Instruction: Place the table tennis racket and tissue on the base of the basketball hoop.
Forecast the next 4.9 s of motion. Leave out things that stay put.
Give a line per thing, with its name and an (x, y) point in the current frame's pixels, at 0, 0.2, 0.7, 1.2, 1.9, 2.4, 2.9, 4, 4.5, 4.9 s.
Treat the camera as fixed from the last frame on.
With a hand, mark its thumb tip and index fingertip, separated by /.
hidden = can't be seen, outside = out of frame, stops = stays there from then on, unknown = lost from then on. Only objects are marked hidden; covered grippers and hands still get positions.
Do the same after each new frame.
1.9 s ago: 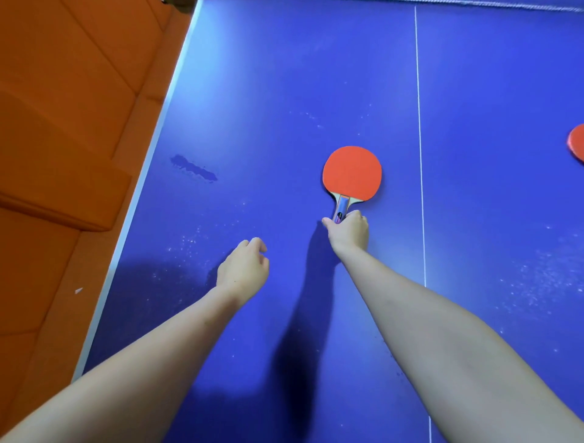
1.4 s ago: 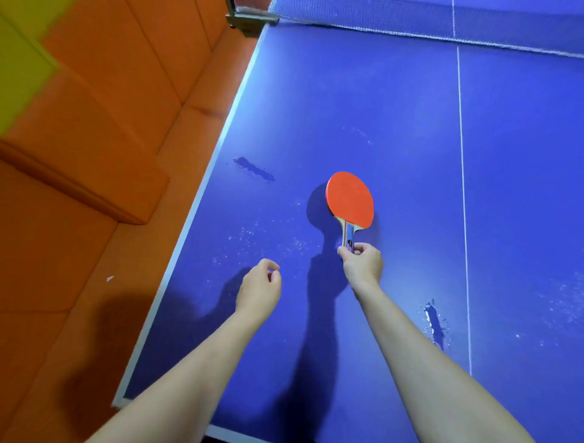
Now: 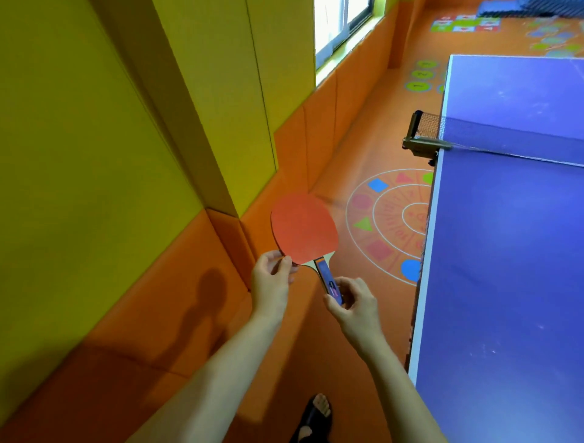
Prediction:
red table tennis racket: (307, 235) (315, 194) (337, 131) (376, 83) (389, 37) (416, 12) outside outside outside outside
left hand: (286, 256)/(284, 253) (299, 211)/(294, 210) (322, 143)/(321, 142) (360, 87)/(359, 88) (379, 30)/(379, 31) (404, 10)/(406, 8) outside outside outside outside
right hand: (327, 300)/(329, 286) (328, 254)/(331, 240) (341, 172)/(346, 167) (398, 98)/(398, 97) (401, 45)/(405, 42) (426, 21)/(429, 16) (452, 1)/outside outside outside outside

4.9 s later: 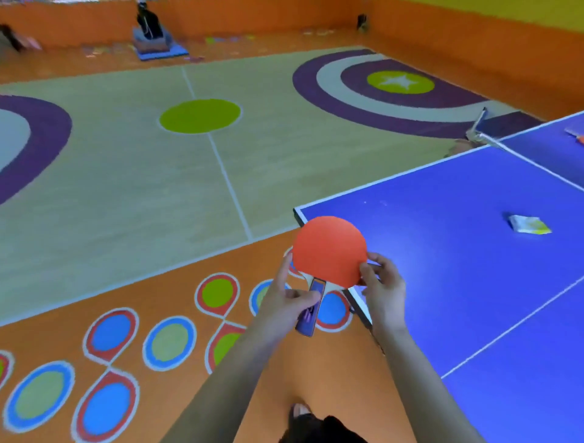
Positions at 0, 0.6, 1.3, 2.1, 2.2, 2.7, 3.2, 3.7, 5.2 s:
red table tennis racket: (328, 258) (258, 130) (310, 84) (386, 74) (396, 73) (442, 96) (512, 135) (534, 159) (524, 58)
yellow and white tissue pack: (529, 225) (529, 225) (529, 225) (529, 225) (529, 225) (529, 225) (529, 225) (535, 223) (523, 80)
left hand: (318, 294)/(297, 252) (250, 144)/(237, 129) (292, 89)/(297, 73) (370, 76)/(380, 68) (380, 74)/(392, 68) (424, 95)/(444, 88) (494, 135)/(512, 128) (517, 156)/(531, 153) (512, 63)/(513, 59)
right hand: (367, 266)/(365, 257) (281, 135)/(281, 130) (322, 98)/(326, 97) (392, 82)/(397, 83) (401, 81)/(405, 81) (438, 106)/(443, 106) (509, 166)/(513, 170) (530, 220)/(540, 231) (540, 73)/(533, 78)

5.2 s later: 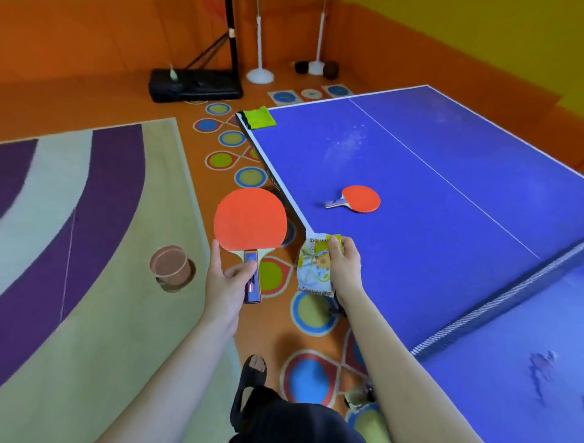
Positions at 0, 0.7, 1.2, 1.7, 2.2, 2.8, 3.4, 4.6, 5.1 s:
red table tennis racket: (251, 227) (229, 137) (266, 137) (287, 142) (288, 135) (269, 90) (223, 66) (171, 25) (188, 17)
red table tennis racket: (358, 199) (358, 199) (358, 199) (356, 198) (351, 183) (292, 105) (245, 77) (179, 34) (194, 26)
yellow and white tissue pack: (318, 265) (278, 189) (301, 196) (318, 202) (317, 189) (280, 122) (241, 89) (198, 38) (207, 28)
left hand: (254, 262)/(218, 238) (226, 158)/(213, 145) (256, 149)/(254, 146) (278, 150)/(272, 149) (282, 145)/(281, 149) (276, 110)/(273, 110) (237, 82)/(233, 82) (184, 34)/(179, 36) unknown
right hand: (333, 236)/(329, 249) (293, 180)/(292, 181) (319, 183)/(314, 189) (329, 191)/(329, 200) (325, 182)/(325, 186) (277, 111)/(282, 116) (235, 79)/(242, 84) (191, 32)/(191, 33) (213, 19)/(213, 29)

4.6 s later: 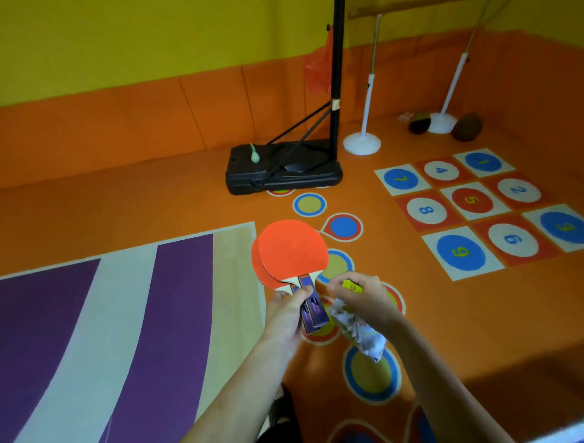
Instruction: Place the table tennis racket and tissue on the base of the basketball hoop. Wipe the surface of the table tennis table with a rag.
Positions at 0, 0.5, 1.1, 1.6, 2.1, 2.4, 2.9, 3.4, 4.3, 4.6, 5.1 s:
red table tennis racket: (278, 265) (305, 172) (320, 118) (317, 101) (326, 103) (327, 121) (320, 157) (320, 162) stops
red table tennis racket: (294, 256) (313, 171) (325, 120) (321, 102) (328, 104) (328, 122) (322, 157) (322, 162) stops
yellow and white tissue pack: (357, 323) (351, 210) (367, 124) (354, 99) (355, 98) (352, 115) (337, 159) (333, 165) stops
right hand: (331, 286)/(331, 290) (363, 182)/(360, 201) (375, 118)/(372, 116) (358, 93)/(357, 95) (356, 95)/(356, 98) (352, 112)/(352, 114) (338, 156)/(339, 157) (334, 168)/(334, 164) (329, 168)/(325, 165) (329, 168)/(325, 165) (327, 163)/(323, 161)

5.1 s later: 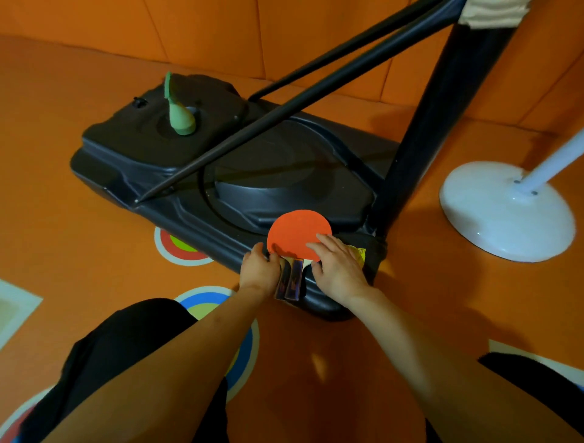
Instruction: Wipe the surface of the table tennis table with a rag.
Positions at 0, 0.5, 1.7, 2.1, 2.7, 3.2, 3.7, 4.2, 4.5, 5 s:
left hand: (275, 250)/(265, 247) (134, 319)/(120, 309) unknown
right hand: (314, 260)/(308, 240) (192, 288)/(182, 271) unknown

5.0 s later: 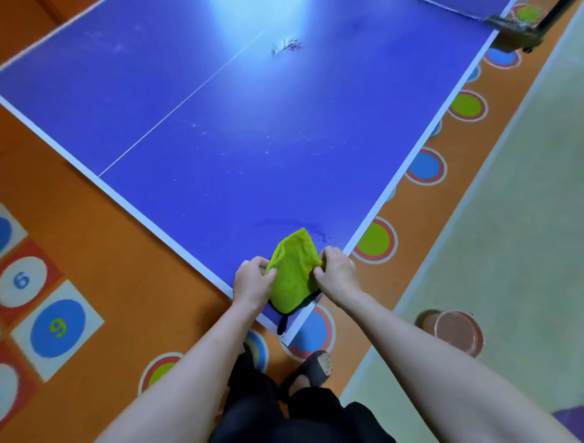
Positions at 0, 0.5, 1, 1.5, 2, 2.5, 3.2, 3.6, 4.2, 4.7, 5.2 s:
green rag with black trim: (294, 272) (359, 201) (432, 124) (470, 69) (477, 33) (465, 35) (454, 48) (455, 50) (448, 45) (405, 27) (348, 6)
left hand: (273, 269)/(271, 269) (343, 190)/(344, 189) (424, 104)/(421, 105) (466, 50)/(465, 50) (470, 18)/(469, 19) (469, 21)/(459, 21) (477, 43)/(461, 41) (464, 41)/(449, 37) (421, 42)/(409, 36) (383, 28)/(372, 24) (360, 21)/(346, 18)
right hand: (320, 269)/(322, 264) (389, 203)/(393, 197) (466, 118)/(472, 111) (509, 52)/(515, 45) (514, 8)/(515, 4) (501, 8)/(491, 6) (477, 33)/(461, 28) (465, 29)/(450, 26) (447, 31)/(434, 25) (401, 11)/(391, 6) outside

